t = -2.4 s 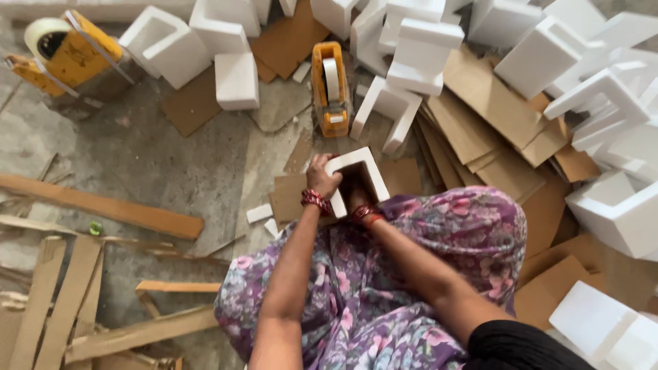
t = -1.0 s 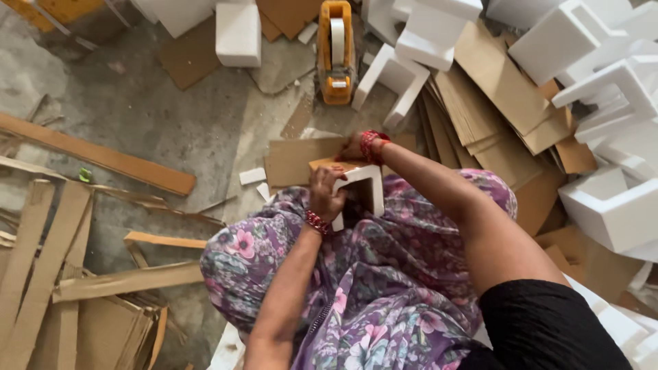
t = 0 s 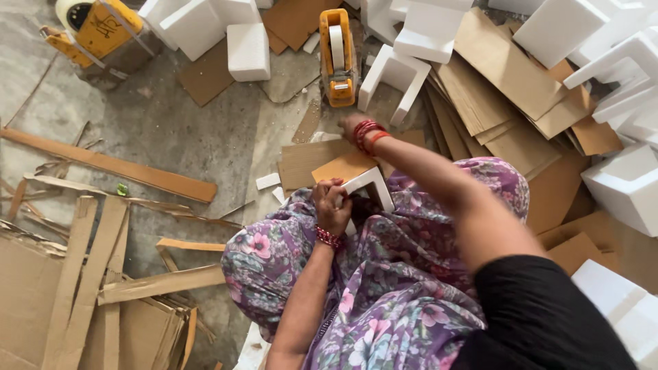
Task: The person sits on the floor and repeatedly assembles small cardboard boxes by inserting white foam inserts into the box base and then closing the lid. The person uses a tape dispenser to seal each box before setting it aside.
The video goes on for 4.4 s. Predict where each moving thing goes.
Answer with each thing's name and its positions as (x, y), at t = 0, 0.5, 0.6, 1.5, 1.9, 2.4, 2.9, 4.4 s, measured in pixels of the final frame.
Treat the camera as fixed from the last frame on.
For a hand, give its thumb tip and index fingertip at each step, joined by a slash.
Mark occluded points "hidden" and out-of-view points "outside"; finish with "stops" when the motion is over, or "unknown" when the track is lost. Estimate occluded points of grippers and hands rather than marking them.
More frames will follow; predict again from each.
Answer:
white foam insert wrapped in cardboard: (355, 187) (343, 196) (343, 201) hidden hidden hidden hidden hidden
white U-shaped foam insert: (394, 80) (394, 80) (394, 80) (394, 80) (414, 90) (384, 125) (382, 143) (346, 155)
long flat tan cardboard sheet: (347, 156) (347, 156) (347, 156) (347, 156) (348, 165) (345, 163) (343, 162) (373, 151)
left hand: (347, 197)/(344, 194) (343, 195)/(334, 183) (344, 195)/(334, 184) (285, 153)/(283, 142) (284, 160)/(272, 144) (291, 159)/(275, 146) (294, 154)/(286, 144) (328, 157)/(307, 128)
right hand: (339, 140)/(339, 125) (342, 185)/(342, 176) (341, 185)/(340, 175) (386, 124)/(407, 82) (439, 97)/(457, 66) (377, 110)/(395, 77) (347, 145)/(357, 129) (408, 145)/(420, 144)

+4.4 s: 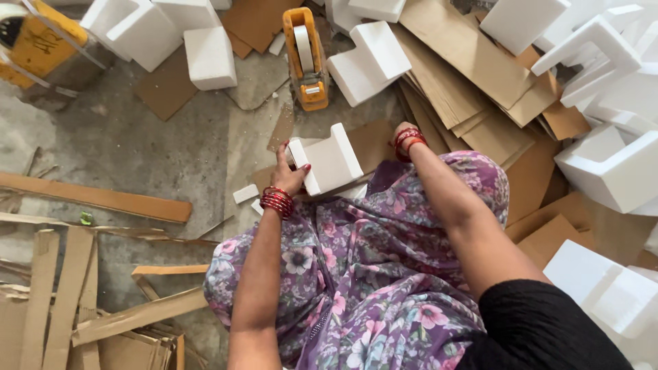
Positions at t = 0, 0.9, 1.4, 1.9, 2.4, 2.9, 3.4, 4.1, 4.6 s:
white U-shaped foam insert: (326, 161) (322, 163) (317, 164) (322, 147) (323, 162) (330, 159) (330, 163) (325, 157) hidden
creased brown cardboard strip: (548, 242) (548, 242) (548, 242) (548, 242) (548, 242) (548, 242) (553, 260) (478, 69) (326, 149)
long flat tan cardboard sheet: (353, 152) (342, 149) (328, 166) stops
left hand: (308, 168)/(283, 141) (304, 171)/(279, 146) (299, 183)/(276, 161) (313, 183)/(304, 138) (328, 192)/(317, 138) (327, 199)/(321, 140) (328, 201)/(322, 143) (327, 196)/(313, 139) (309, 179)/(301, 138)
right hand: (387, 143)/(399, 140) (371, 134)/(379, 120) (335, 164)/(322, 129) (333, 126)/(307, 115) (317, 143)/(300, 133) (374, 140)/(356, 101) (550, 257)/(536, 245) (513, 88)/(527, 62) (344, 150)/(344, 140)

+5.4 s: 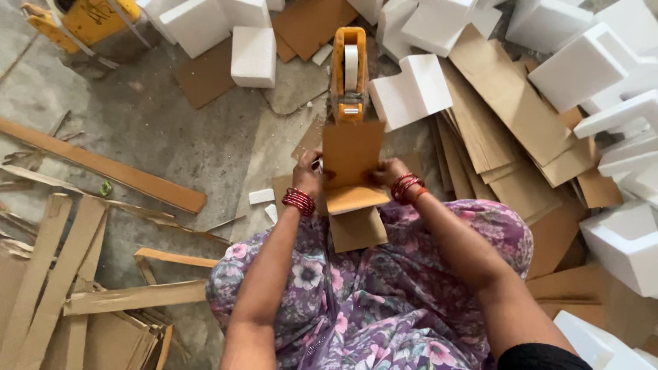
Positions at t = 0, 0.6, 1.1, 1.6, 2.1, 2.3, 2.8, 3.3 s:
white U-shaped foam insert: hidden (356, 177) (353, 180) (346, 180) (346, 181) (343, 181) (352, 181) (354, 181)
creased brown cardboard strip: (355, 185) (356, 192) (359, 193) (353, 191) (353, 192) (350, 190) (353, 192) (351, 198)
left hand: (335, 170)/(327, 152) (340, 163)/(333, 157) (347, 163)/(337, 147) (341, 159)/(318, 148) (334, 163)/(321, 154) (333, 162)/(319, 153) (340, 164)/(324, 152) (331, 167)/(343, 146)
right hand: (367, 172)/(369, 169) (360, 175)/(361, 172) (361, 174)/(368, 170) (367, 168)/(368, 160) (363, 167)/(365, 164) (383, 149)/(380, 135) (362, 163)/(359, 144) (361, 163)/(363, 147)

